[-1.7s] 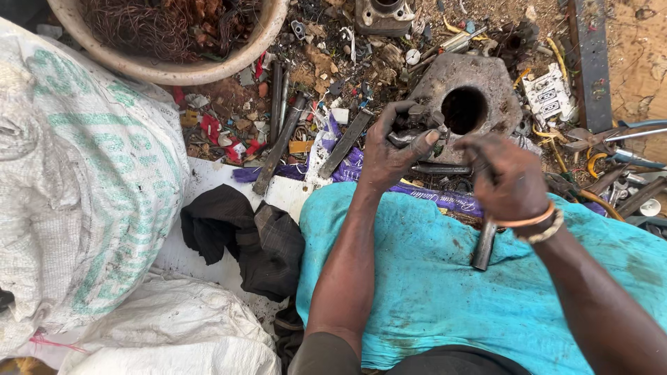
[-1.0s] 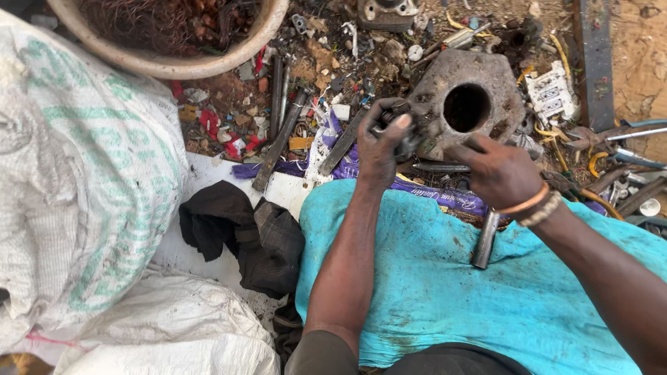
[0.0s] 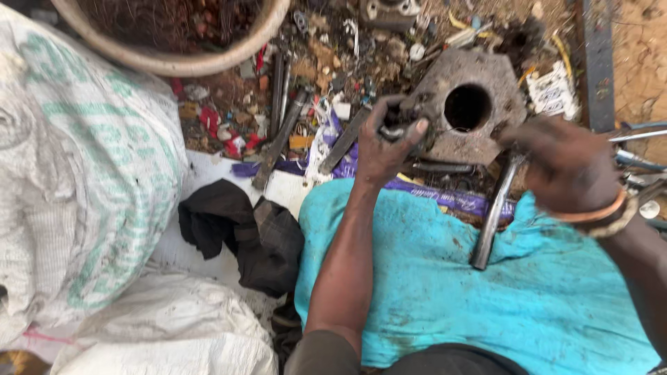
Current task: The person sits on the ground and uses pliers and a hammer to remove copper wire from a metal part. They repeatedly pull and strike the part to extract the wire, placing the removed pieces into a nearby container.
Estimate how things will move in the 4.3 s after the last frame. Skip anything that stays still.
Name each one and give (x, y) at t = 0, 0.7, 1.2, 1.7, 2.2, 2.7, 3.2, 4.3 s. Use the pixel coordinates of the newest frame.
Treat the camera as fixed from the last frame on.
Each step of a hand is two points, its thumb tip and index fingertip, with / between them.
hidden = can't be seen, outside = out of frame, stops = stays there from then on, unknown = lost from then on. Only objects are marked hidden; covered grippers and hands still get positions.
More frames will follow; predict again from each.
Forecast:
small dark metal stator with copper windings: (406, 124) (424, 151) (427, 156) (438, 131) (428, 138) (421, 145) (395, 137) (385, 150)
black cloth: (244, 233) (244, 233) (244, 233) (244, 233) (244, 233) (244, 233) (244, 233) (220, 366)
left hand: (425, 120)/(412, 100) (436, 127)/(435, 124) (436, 136)/(442, 131) (467, 141)/(454, 100) (436, 121)/(443, 118) (431, 104)/(443, 103) (388, 100)/(372, 109) (368, 110)/(367, 99)
right hand: (547, 153)/(513, 139) (476, 163)/(451, 136) (488, 169)/(454, 153) (473, 152)/(461, 141) (499, 140)/(481, 130) (512, 119)/(481, 99) (268, 261)/(244, 215) outside

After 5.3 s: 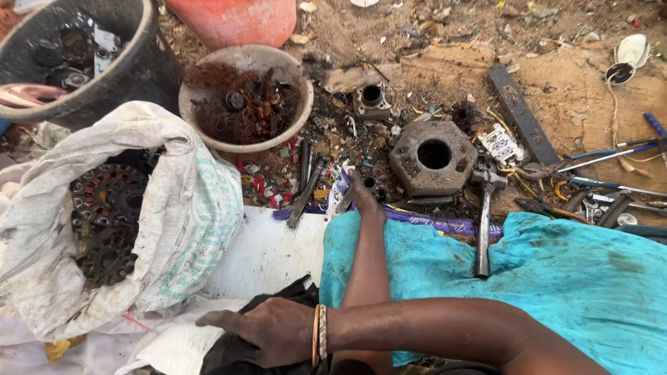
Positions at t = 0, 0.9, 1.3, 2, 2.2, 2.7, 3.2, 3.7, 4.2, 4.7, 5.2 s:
small dark metal stator with copper windings: hidden hidden (372, 184) (383, 182) (378, 181) (379, 186) (391, 187) (388, 181) (404, 179) (424, 182) (407, 172)
black cloth: (261, 335) (270, 331) (251, 280) (261, 266) (276, 258) stops
right hand: (241, 356)/(206, 325) (247, 349)/(234, 337) (241, 240)/(248, 241) (275, 294)/(248, 250) (388, 227)/(373, 209) (605, 263)/(599, 254) (617, 191)/(607, 185) (556, 173)/(542, 166) (437, 173)/(424, 153) (463, 165)/(444, 159) (482, 167)/(460, 162)

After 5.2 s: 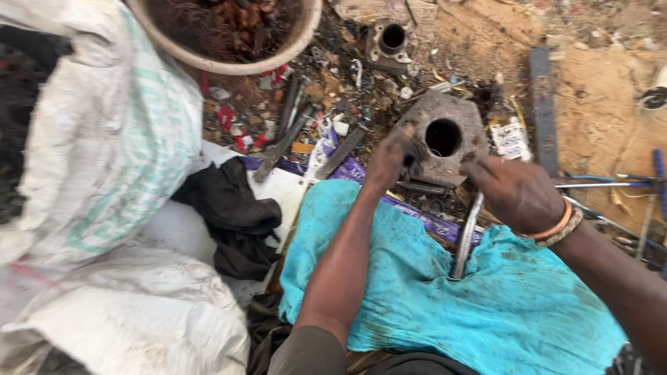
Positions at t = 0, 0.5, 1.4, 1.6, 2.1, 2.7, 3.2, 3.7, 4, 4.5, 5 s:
small dark metal stator with copper windings: (411, 156) (383, 147) (383, 155) (379, 155) (381, 155) (383, 154) (410, 168) (417, 162) (403, 152) (407, 153) (412, 166)
left hand: (418, 113)/(422, 118) (356, 99)/(367, 96) (350, 111)/(387, 116) (347, 111)/(385, 118) (349, 120)/(372, 122) (350, 107)/(397, 119) (412, 113)/(438, 110) (428, 120)/(438, 123) (411, 102)/(424, 112) (401, 95)/(412, 110) (434, 117)/(437, 115)
right hand: (496, 175)/(474, 161) (485, 204)/(484, 186) (455, 267)/(458, 267) (463, 263)/(466, 261) (469, 261)/(472, 261) (484, 245)/(488, 242) (451, 181)/(455, 148) (461, 154)/(443, 140) (456, 168)/(442, 157) (525, 146)/(514, 120) (465, 170)/(441, 146)

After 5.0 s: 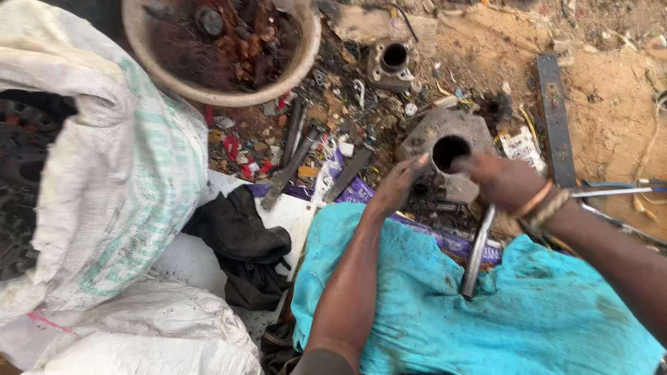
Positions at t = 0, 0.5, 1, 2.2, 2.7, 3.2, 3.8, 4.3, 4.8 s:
small dark metal stator with copper windings: (421, 187) (415, 164) (405, 171) (410, 176) (399, 177) (401, 183) stops
left hand: (441, 140)/(444, 133) (419, 140)/(411, 140) (400, 123)/(414, 128) (405, 132)/(416, 138) (388, 142)/(404, 156) (393, 153)/(401, 163) (396, 156)/(397, 170) (399, 153)/(403, 162) (402, 153)/(394, 148)
right hand: (476, 187)/(450, 164) (501, 171)/(481, 154) (459, 205)/(441, 170) (547, 96)/(536, 104) (647, 95)/(648, 98) (503, 159)/(518, 156) (525, 144)/(525, 153) outside (523, 107)/(529, 108)

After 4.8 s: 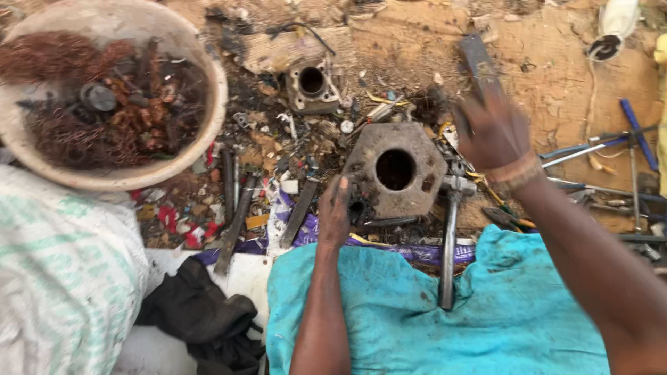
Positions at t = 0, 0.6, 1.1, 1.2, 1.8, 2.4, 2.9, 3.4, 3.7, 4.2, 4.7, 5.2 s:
small dark metal stator with copper windings: (357, 206) (354, 214) (347, 214) (349, 206) (360, 201) (352, 207) (378, 228) (398, 227) (418, 225) (436, 204) (418, 203) (431, 228)
black cloth: (203, 315) (203, 315) (203, 315) (203, 315) (219, 288) (208, 359) stops
left hand: (346, 178)/(341, 168) (343, 173)/(350, 155) (345, 180)/(326, 176) (339, 172)/(321, 172) (351, 175)/(350, 174) (319, 176)/(331, 154) (364, 191)/(394, 205) (379, 193)/(411, 199) (442, 217)/(413, 209) (450, 191)/(413, 194) (425, 188)/(399, 179) (438, 192)/(440, 197)
right hand: (451, 108)/(458, 106) (482, 234)/(495, 212) (426, 245)/(411, 219) (355, 315)/(320, 300) (239, 335)/(233, 328) (265, 357)/(239, 339) (420, 229)/(417, 208) (419, 215)/(400, 199) (439, 202)/(430, 194) (458, 197)/(448, 188) (474, 189)/(461, 187) (483, 174)/(476, 169)

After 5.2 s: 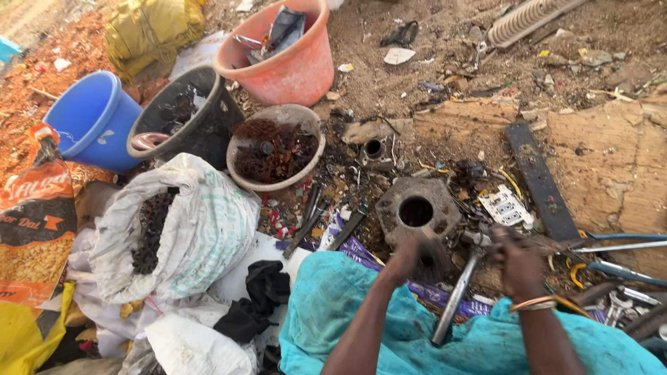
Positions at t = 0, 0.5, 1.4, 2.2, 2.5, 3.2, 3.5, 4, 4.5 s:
small dark metal stator with copper windings: (430, 260) (428, 266) (444, 258) (440, 250) (447, 253) (444, 269) (436, 262) stops
left hand: (433, 227)/(449, 241) (439, 253)/(441, 257) (454, 247)/(440, 245) (444, 239)/(437, 239) (446, 232)/(436, 234) (433, 239)/(440, 241) (419, 231)/(444, 237) (429, 237)/(449, 251) (434, 242)/(440, 247)
right hand: (501, 233)/(494, 227) (531, 210)/(524, 209) (486, 234)/(475, 228) (489, 232)/(481, 231) (491, 232)/(484, 233) (483, 233)/(478, 233) (491, 233)/(476, 230) (485, 241)/(469, 234) (482, 239)/(475, 234)

